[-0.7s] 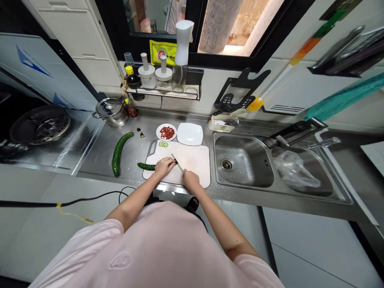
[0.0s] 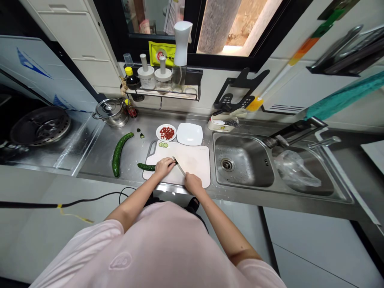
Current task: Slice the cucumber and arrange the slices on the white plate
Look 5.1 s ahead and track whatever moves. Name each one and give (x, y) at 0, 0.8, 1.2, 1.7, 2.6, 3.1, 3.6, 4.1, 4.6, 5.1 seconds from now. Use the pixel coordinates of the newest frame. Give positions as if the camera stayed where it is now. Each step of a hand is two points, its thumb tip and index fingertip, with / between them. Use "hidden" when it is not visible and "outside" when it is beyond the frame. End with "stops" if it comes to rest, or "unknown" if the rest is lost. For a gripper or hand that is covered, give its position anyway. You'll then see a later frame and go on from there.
kitchen knife with black handle: (180, 167) (182, 170) (186, 166) (184, 162) (188, 168) (190, 165) (190, 164) stops
thin cucumber slice: hidden hidden hidden hidden (176, 157) (163, 150) (166, 144) stops
left hand: (175, 164)/(176, 163) (175, 164)/(176, 163) (175, 164)/(176, 163) (174, 163)/(175, 161) (180, 159)/(180, 157) (167, 150)/(166, 150) (169, 145)/(169, 144) (167, 146)/(167, 145) (167, 146)/(167, 144) (161, 149)/(161, 148)
right hand: (188, 178)/(187, 178) (189, 181)/(188, 180) (192, 178)/(192, 176) (192, 176)/(192, 165) (195, 178)/(196, 176) (200, 178)/(201, 175) (200, 178)/(201, 175) (200, 178)/(201, 175) (200, 178)/(200, 175) (198, 175)/(198, 173)

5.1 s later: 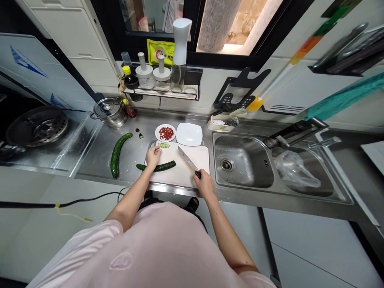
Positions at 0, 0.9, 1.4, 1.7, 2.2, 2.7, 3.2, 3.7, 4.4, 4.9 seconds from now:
kitchen knife with black handle: (189, 162) (179, 164) (178, 164) (179, 164) (181, 169) (182, 171) (181, 169) (178, 166) (179, 167) (180, 169)
cucumber with a cut end: (158, 168) (150, 170) stops
left hand: (160, 150)/(160, 148) (173, 166)/(175, 163) stops
right hand: (197, 176)/(197, 174) (186, 176)/(188, 176) (185, 176)/(187, 177) (185, 176)/(187, 177) (187, 181)/(190, 182) (189, 184)/(192, 185) (188, 181)/(190, 182) stops

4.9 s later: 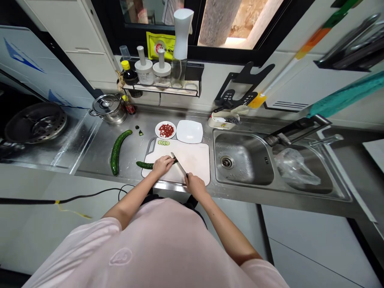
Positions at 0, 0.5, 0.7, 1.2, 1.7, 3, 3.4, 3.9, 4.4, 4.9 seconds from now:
kitchen knife with black handle: (181, 166) (179, 165) (178, 163) (180, 166) (178, 163) (179, 165) (176, 161) (175, 160) (179, 165) (175, 159)
right hand: (186, 177)/(188, 178) (185, 177)/(188, 177) (184, 175)/(187, 176) (186, 177)/(188, 178) (184, 175)/(186, 175) (184, 175)/(186, 176) (182, 172)/(184, 173) (181, 172)/(183, 172) (185, 178)/(187, 179) (180, 170)/(182, 172)

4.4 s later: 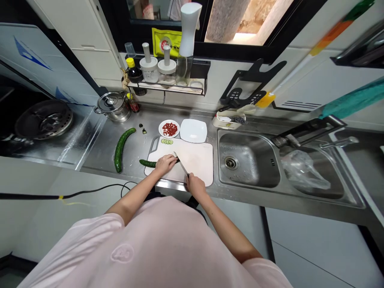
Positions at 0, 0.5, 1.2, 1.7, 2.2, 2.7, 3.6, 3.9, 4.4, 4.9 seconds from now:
kitchen knife with black handle: (182, 165) (178, 159) (182, 166) (178, 158) (181, 164) (182, 166) (181, 164) (185, 171) (188, 173) (189, 166)
right hand: (188, 178)/(190, 179) (183, 170)/(185, 171) (188, 178)/(190, 179) (183, 169)/(185, 170) (187, 176)/(189, 177) (188, 178)/(190, 179) (186, 176)/(189, 177) (191, 184)/(193, 184) (194, 184)/(197, 185) (197, 180)/(200, 178)

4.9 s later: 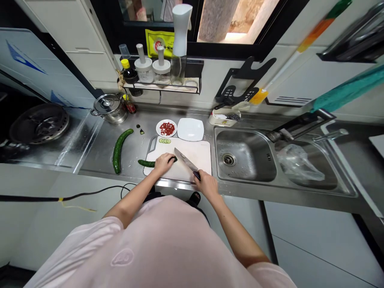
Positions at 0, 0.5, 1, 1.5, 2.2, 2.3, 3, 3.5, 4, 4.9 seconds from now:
kitchen knife with black handle: (188, 163) (187, 161) (188, 165) (190, 165) (191, 165) (190, 165) (193, 162) (189, 161) (184, 160) (181, 159)
cucumber with a cut end: (153, 164) (155, 163) (155, 163) (155, 163) (155, 163) (155, 163) (155, 163) (152, 156) (153, 159) (153, 161)
thin cucumber slice: hidden (181, 152) (179, 153) (167, 143) (170, 141) stops
left hand: (174, 159)/(175, 157) (177, 155)/(173, 145) (179, 156)/(178, 152) (170, 146)/(169, 144) (170, 142)/(171, 137) (169, 142)/(170, 138) (168, 143)/(168, 140) (170, 156)/(171, 155) (173, 160)/(175, 159) (173, 161)/(176, 158)
right hand: (196, 177)/(198, 175) (197, 174)/(200, 173) (198, 177)/(201, 175) (201, 178)/(204, 177) (201, 178)/(205, 177) (201, 178)/(204, 177) (199, 174)/(202, 176) (195, 172)/(198, 174) (189, 172)/(193, 174) (187, 172)/(190, 173)

